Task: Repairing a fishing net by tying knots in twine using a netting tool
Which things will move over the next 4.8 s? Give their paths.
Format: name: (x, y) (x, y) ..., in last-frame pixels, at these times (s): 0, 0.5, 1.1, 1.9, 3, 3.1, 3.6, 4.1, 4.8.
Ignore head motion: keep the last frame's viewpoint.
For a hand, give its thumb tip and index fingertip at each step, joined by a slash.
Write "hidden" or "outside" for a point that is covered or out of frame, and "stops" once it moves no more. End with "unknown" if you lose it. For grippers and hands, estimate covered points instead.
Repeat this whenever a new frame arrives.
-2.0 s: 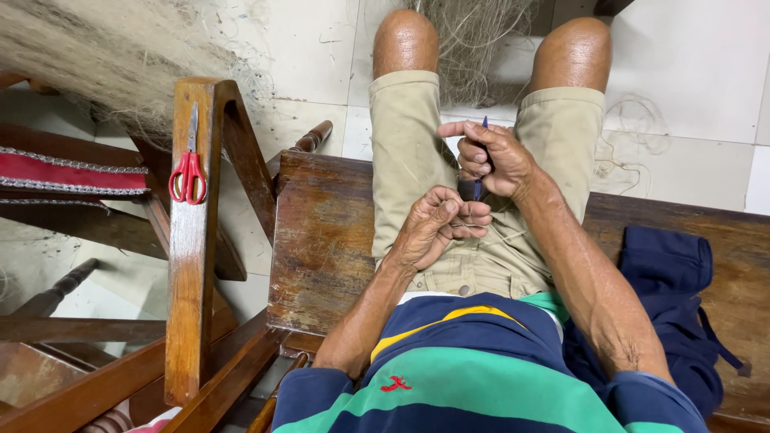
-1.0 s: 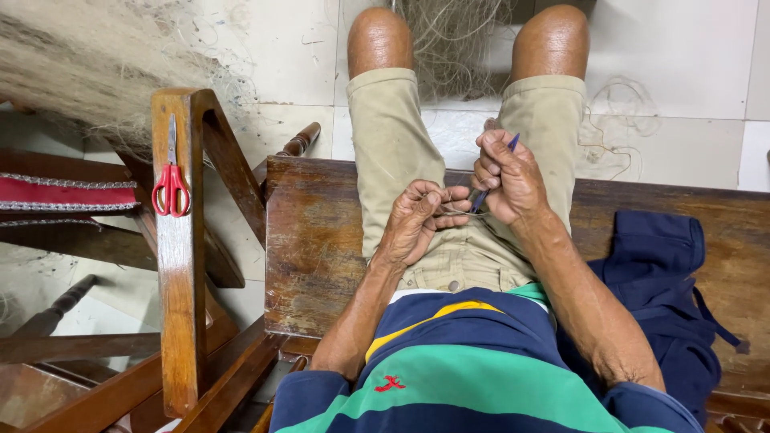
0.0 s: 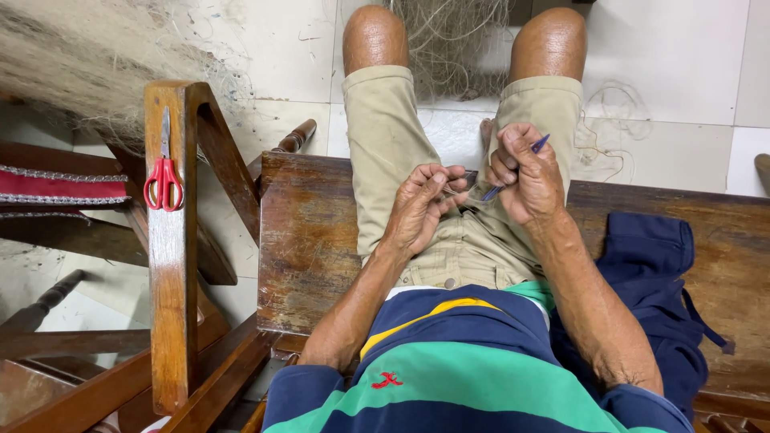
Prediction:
blue netting needle: (515, 168) (521, 171) (509, 183) (514, 182) (575, 111) (565, 109) (468, 176) (482, 166) (488, 167)
strand of pale twine: (467, 196) (465, 175) (471, 207) (481, 165) (467, 161) (464, 163) (460, 172) (463, 170) (469, 165)
left hand: (442, 174)/(445, 172) (428, 166)/(439, 158) (466, 161)/(472, 154) (467, 164)/(469, 162) (459, 165)/(460, 163) (458, 166)/(461, 164) (459, 165)/(463, 163) (455, 158)/(459, 158) (464, 160)/(463, 161)
right hand: (506, 130)/(501, 134) (515, 134)/(508, 137) (495, 150)/(490, 152) (499, 150)/(493, 148) (478, 137)/(492, 155) (470, 144)/(486, 160) (469, 174)/(472, 175) (471, 172)/(469, 172) (475, 169)/(472, 160)

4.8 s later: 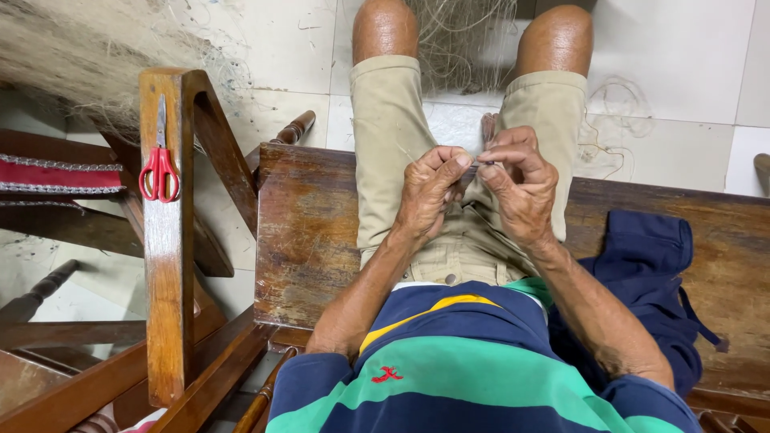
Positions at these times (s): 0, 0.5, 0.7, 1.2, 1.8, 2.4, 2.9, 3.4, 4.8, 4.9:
blue netting needle: (493, 165) (488, 160) (513, 174) (576, 211) (500, 205) (531, 195) (566, 203) (557, 260) (608, 180) (606, 189)
strand of pale twine: (474, 162) (466, 161) (464, 161) (445, 187) (437, 193) (463, 176) (499, 182) (494, 186) (481, 197) (481, 196)
left hand: (468, 157)/(467, 158) (461, 157)/(460, 158) (453, 156)/(453, 156) (432, 157)/(430, 158) (408, 152)/(413, 151) (409, 152)/(414, 151) (469, 146)/(472, 145) (442, 160)/(452, 143) (446, 168)/(449, 171) (446, 168)/(450, 171)
right hand: (480, 167)/(478, 157) (478, 150)/(475, 146) (501, 147)/(497, 143) (554, 212)/(563, 195) (472, 229)/(469, 195) (520, 197)/(521, 193) (545, 210)/(552, 186) (536, 245)/(533, 242) (586, 165)/(582, 171) (584, 173)/(580, 179)

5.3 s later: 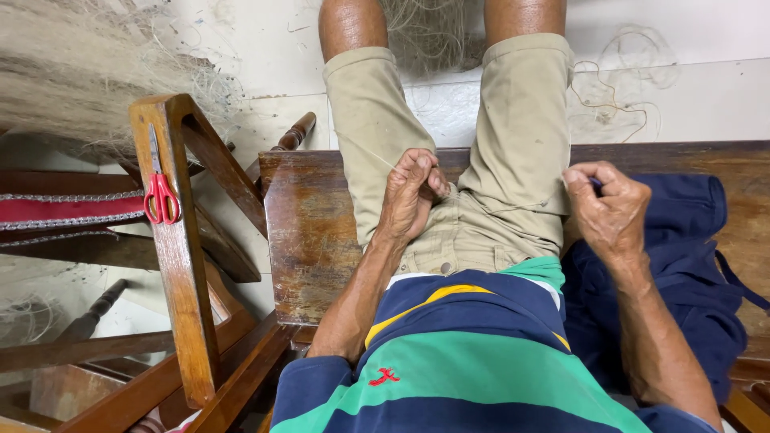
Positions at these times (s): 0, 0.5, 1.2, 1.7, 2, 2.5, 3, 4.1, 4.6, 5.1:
blue netting needle: (596, 183) (633, 185) (669, 178) (673, 185) (637, 193) (645, 191) (679, 178) (554, 206) (540, 200) (544, 218)
strand of pale twine: (463, 186) (460, 182) (465, 175) (466, 178) (467, 183) (469, 179) (460, 171) (452, 170) stops
left hand: (425, 159)/(431, 165) (422, 155)/(428, 161) (431, 159)/(435, 150) (442, 166)/(439, 153) (444, 160)/(446, 153) (444, 154)/(443, 144) (432, 191)/(436, 186) (558, 213)/(573, 205) (549, 209)/(555, 207) (548, 222)/(551, 222)
right hand: (574, 171)/(572, 174) (606, 173)/(608, 177) (643, 164)/(642, 162) (644, 170)/(643, 170) (617, 184)/(615, 186) (623, 180)/(623, 183) (660, 175)/(670, 153) (642, 225)/(604, 156) (596, 153)/(585, 136) (468, 146)/(476, 145)

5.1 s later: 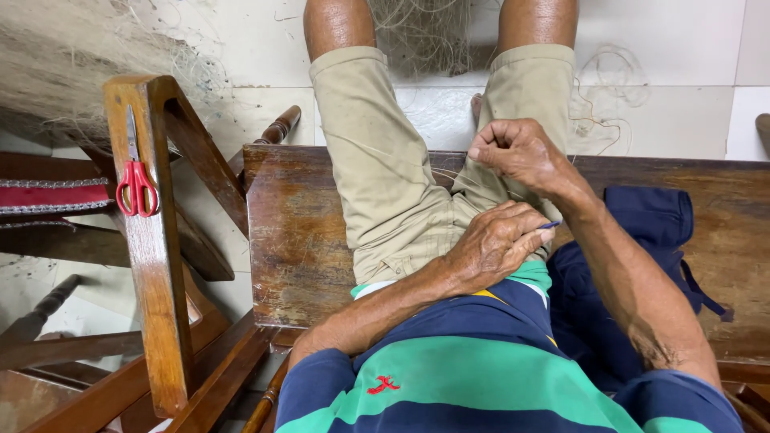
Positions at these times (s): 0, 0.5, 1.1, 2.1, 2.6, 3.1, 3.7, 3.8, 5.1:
blue netting needle: (544, 226) (466, 218) (446, 139) (449, 142) (474, 142) (483, 139) (483, 144) (483, 146) hidden
strand of pale twine: (457, 173) (461, 175) (463, 174) (466, 180) (471, 186) (472, 184) (465, 176) (463, 177) (478, 176)
left hand: (548, 231)/(550, 230) (470, 222)/(482, 211) (446, 145)/(445, 139) (444, 145)/(465, 134) (461, 148)/(475, 126) (461, 162)/(461, 143) (429, 152)/(445, 142) (431, 150)/(446, 141) (454, 144)/(459, 153)
right hand: (469, 151)/(476, 150) (473, 141)/(477, 142) (473, 141)/(476, 145) (472, 146)/(474, 145) (471, 149)/(483, 123) (485, 141)/(490, 136) (500, 136)/(505, 132) (499, 139)/(505, 135) (619, 171)/(624, 164)

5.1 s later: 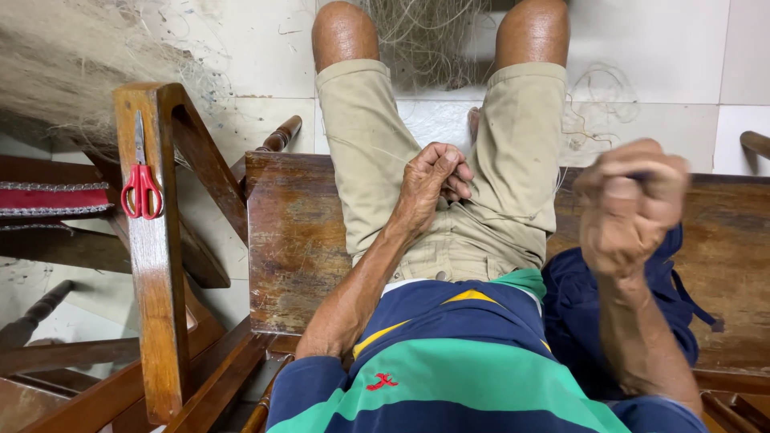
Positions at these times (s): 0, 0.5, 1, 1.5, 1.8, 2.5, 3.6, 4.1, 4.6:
blue netting needle: hidden (548, 185) (546, 196) (611, 213) (621, 198) (555, 202) (481, 130) (501, 145) (508, 160)
strand of pale twine: (479, 180) (487, 181) (481, 178) (481, 187) (483, 190) (485, 200) (456, 172) (452, 174) (457, 200)
left hand: (454, 153)/(458, 162) (455, 154)/(459, 164) (448, 155)/(464, 160) (450, 163)/(463, 168) (455, 166)/(464, 168) (458, 179)/(461, 168) (427, 184)/(420, 170) (427, 181)/(421, 170) (433, 185)/(420, 174)
right hand: (612, 176)/(617, 170) (520, 186)/(522, 187) (518, 186)/(524, 195) (576, 210)/(576, 221) (594, 193)/(592, 206) (536, 190)/(540, 198) (467, 124)/(477, 124) (492, 136)/(505, 142) (503, 148)/(516, 159)

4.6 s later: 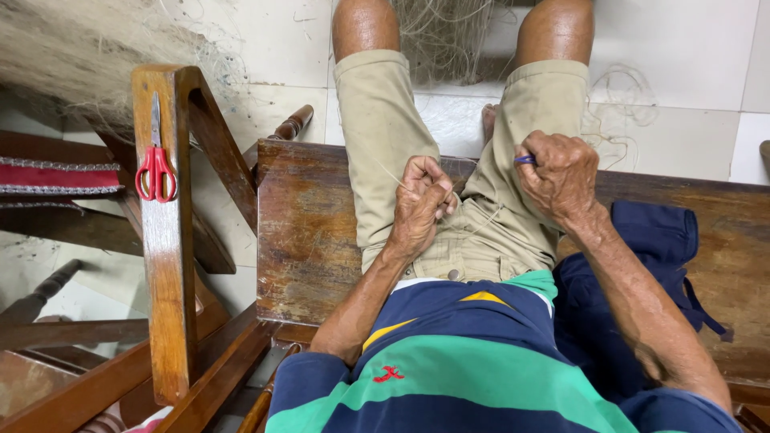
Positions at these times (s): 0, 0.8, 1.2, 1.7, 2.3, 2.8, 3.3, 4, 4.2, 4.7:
blue netting needle: (526, 160) (506, 205) (595, 136) (582, 189) (663, 193) (696, 241) (662, 270) (543, 242) (486, 225) (375, 209)
strand of pale twine: (472, 198) (469, 199) (505, 150) (496, 166) (508, 174) (520, 167) (552, 164) (494, 164) stops
left hand: (448, 183)/(436, 171) (412, 164)/(432, 147) (433, 143)/(447, 127) (409, 140)/(415, 128) (406, 154)/(414, 145) (413, 149)/(427, 140) (462, 217)/(460, 203) (542, 244)/(553, 231) (500, 232)/(499, 226) (385, 212)/(380, 205)
right hand: (521, 147)/(534, 159) (492, 214)/(501, 205) (574, 122)/(598, 125) (566, 184)/(582, 146) (640, 182)/(666, 145) (708, 229)/(690, 195) (681, 279)/(640, 232) (552, 245)/(547, 192) (575, 253)/(548, 186) (546, 166)/(549, 143)

